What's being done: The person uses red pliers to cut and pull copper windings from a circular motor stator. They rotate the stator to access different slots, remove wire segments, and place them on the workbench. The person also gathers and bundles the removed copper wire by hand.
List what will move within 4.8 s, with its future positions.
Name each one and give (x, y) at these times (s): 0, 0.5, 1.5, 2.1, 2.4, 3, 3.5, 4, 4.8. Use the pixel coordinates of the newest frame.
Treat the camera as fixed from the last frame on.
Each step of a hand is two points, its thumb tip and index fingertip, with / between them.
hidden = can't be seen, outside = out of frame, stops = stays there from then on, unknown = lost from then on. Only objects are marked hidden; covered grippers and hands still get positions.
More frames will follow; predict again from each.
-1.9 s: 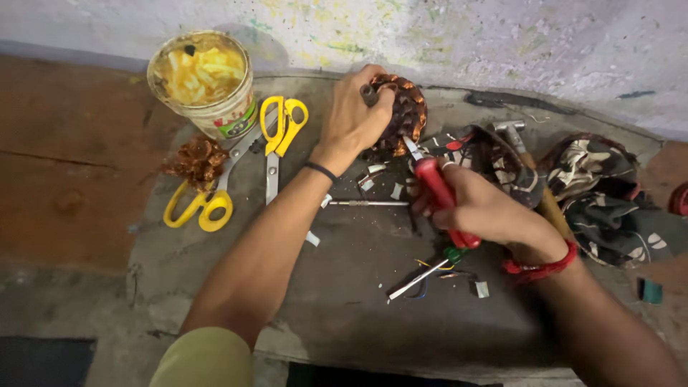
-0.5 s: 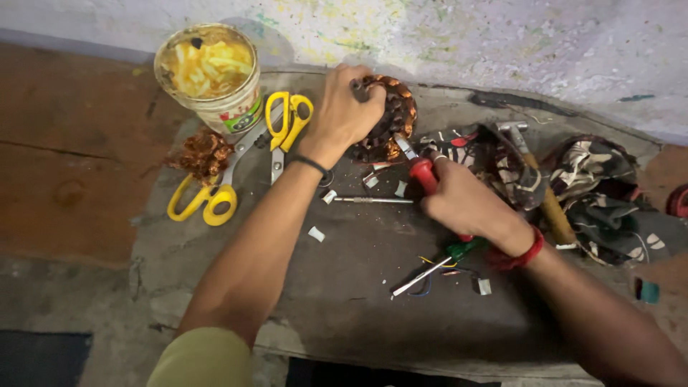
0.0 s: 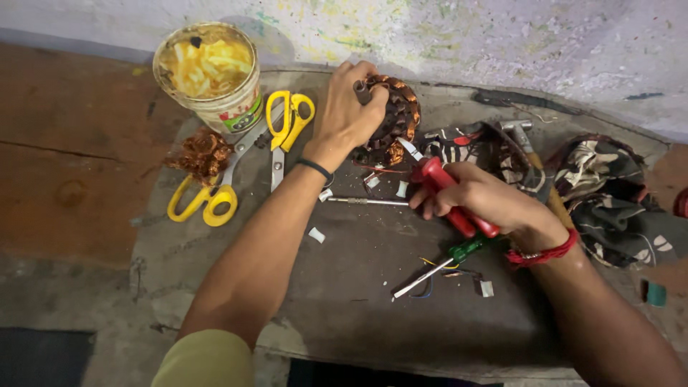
circular motor stator: (387, 118) (385, 116) (385, 116) (378, 124) (367, 115) (371, 125) stops
red pliers: (439, 181) (427, 195) (427, 192) (452, 175) (572, 185) (513, 163) (500, 159) (522, 146) (495, 141)
small clump of copper wire: (396, 154) (390, 160) (390, 160) (408, 140) (532, 163) (472, 110) (203, 157) hidden hidden
left hand: (379, 90)/(373, 77) (379, 81)/(372, 65) (369, 84)/(371, 58) (378, 81)/(364, 81) (365, 69)/(354, 67) (483, 128)/(493, 95) (215, 147)/(197, 124) (289, 94)/(294, 35) (369, 140)/(387, 65)
right hand: (441, 205)/(418, 204) (451, 217)/(406, 196) (433, 209)/(410, 196) (451, 198)/(428, 178) (544, 229)/(493, 200) (482, 182)/(445, 153) (477, 167)/(450, 131) (487, 150)/(483, 140) (432, 172)/(437, 158)

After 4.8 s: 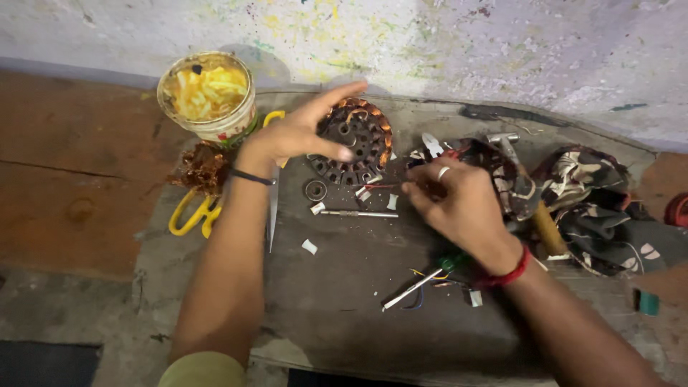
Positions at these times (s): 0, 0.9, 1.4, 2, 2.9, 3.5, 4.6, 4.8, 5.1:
circular motor stator: (350, 141) (351, 139) (357, 139) (357, 139) (359, 139) (352, 125) (357, 123) (352, 129) (353, 140)
red pliers: (447, 163) (419, 168) stops
green-handled screwdriver: (435, 273) (435, 273) (435, 273) (435, 273) (435, 273) (435, 273) (435, 273) (435, 273) (416, 274)
left hand: (346, 160)/(363, 89) (396, 136)/(358, 106) (396, 124)/(355, 99) (400, 130)/(356, 100) (402, 127)/(356, 98) (331, 69)/(348, 92) (328, 71)/(347, 90) (374, 96)/(336, 84) (390, 121)/(352, 98)
right hand: (407, 189)/(411, 175) (369, 179)/(373, 173) (377, 175)/(381, 164) (380, 173)/(388, 172) (381, 179)/(383, 173) (398, 154)/(405, 142) (403, 190)/(397, 170) (428, 156)/(423, 144) (419, 272)/(402, 258)

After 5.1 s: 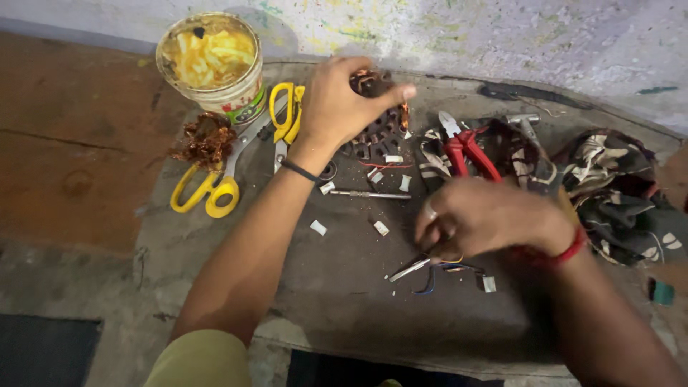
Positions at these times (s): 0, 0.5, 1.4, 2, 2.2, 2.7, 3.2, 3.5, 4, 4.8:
thin metal rod: (370, 195) (370, 195) (410, 169) (438, 123) (447, 127) (470, 135) (460, 130) (453, 129) (446, 133) (438, 135)
green-handled screwdriver: (428, 259) (463, 215) (422, 227) stops
left hand: (414, 94)/(370, 69) (406, 124)/(378, 60) (370, 72)/(364, 67) (365, 70)/(355, 74) (367, 70)/(349, 77) stops
right hand: (439, 257)/(420, 242) (469, 161)/(449, 157) (423, 182)/(419, 166) (428, 135)/(443, 95) (425, 139)/(439, 128) (432, 129)/(463, 122) (435, 130)/(465, 125) (427, 129)/(460, 122) (421, 131)/(447, 119) (417, 132)/(438, 120)

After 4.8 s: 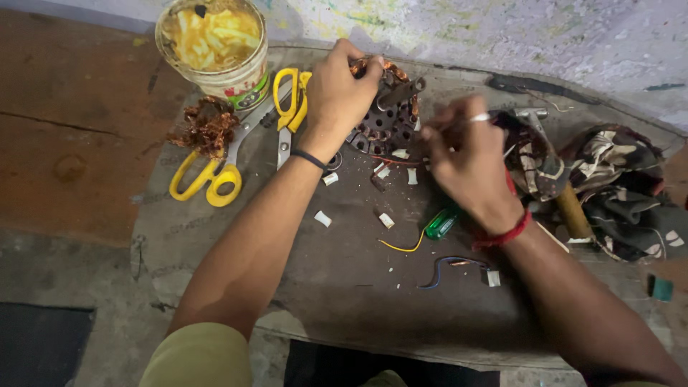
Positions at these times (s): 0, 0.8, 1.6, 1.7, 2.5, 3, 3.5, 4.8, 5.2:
circular motor stator: (382, 108) (382, 109) (381, 109) (387, 103) (389, 99) stops
thin metal rod: (451, 127) (442, 132) (446, 131) (469, 126) (458, 126) (451, 126) (448, 125) (421, 129) (394, 143)
left hand: (378, 58)/(358, 63) (379, 57)/(359, 62) (378, 57)/(369, 55) (374, 54)/(363, 54) (368, 52)/(361, 52) stops
right hand: (430, 123)/(453, 111) (427, 127)/(450, 116) (435, 126)/(451, 118) (453, 126)/(478, 121) (440, 127)/(469, 127) (436, 127)/(467, 123) (431, 127)/(465, 115) (415, 133)/(439, 127) (400, 144)/(413, 137)

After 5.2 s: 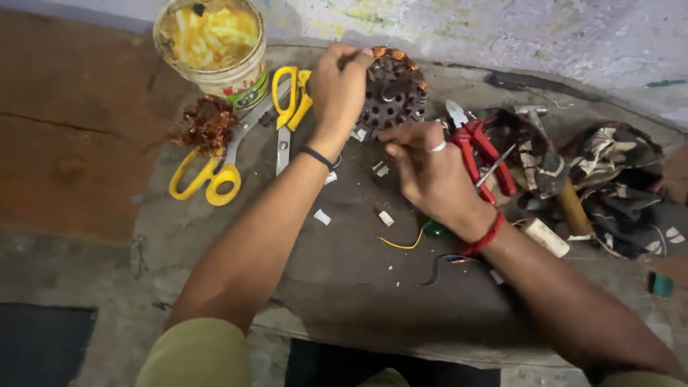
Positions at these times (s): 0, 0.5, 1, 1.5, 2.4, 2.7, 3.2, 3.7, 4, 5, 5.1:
thin metal rod: (396, 142) hidden hidden hidden hidden hidden (443, 111) (446, 107) (451, 107) hidden hidden
left hand: (365, 52)/(359, 57) (365, 53)/(355, 58) (361, 58)/(348, 69) (358, 58)/(350, 68) (367, 55)/(370, 53) (357, 55)/(355, 56) (367, 45)/(347, 52) stops
right hand: (401, 144)/(415, 137) (368, 171)/(386, 134) (372, 149)/(397, 138) (375, 162)/(406, 153) (449, 137)/(444, 114) (443, 128)/(455, 96) (436, 110)/(459, 90) (437, 109)/(459, 92) (442, 109)/(464, 103) (457, 102)/(463, 95) (438, 105)/(444, 99)

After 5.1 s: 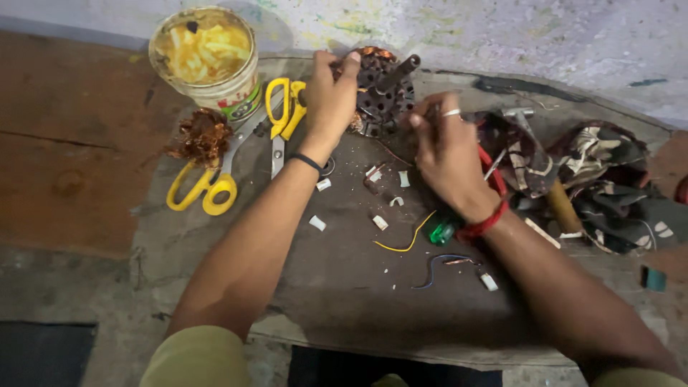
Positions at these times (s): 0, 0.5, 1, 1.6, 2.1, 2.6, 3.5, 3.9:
circular motor stator: (378, 91) (378, 93) (383, 94) (379, 98) (388, 115) (398, 126) (429, 70) (373, 101)
red pliers: (484, 156) (484, 156) (466, 134) (479, 108) (509, 111) (521, 116) (505, 109) (454, 152)
thin metal rod: hidden (407, 160) (398, 206) stops
left hand: (355, 57)/(340, 66) (356, 57)/(343, 64) (386, 97)/(376, 31) (381, 89)/(352, 37) (413, 108)/(376, 44) (387, 57)/(385, 55) (397, 76)/(389, 90) (376, 54)/(337, 86)
right hand: (426, 109)/(432, 104) (405, 160)/(411, 148) (436, 148)/(461, 136) (493, 90)/(482, 79) (498, 97)/(490, 93) (439, 135)/(476, 87) (462, 108)/(476, 98) (425, 146)/(426, 136)

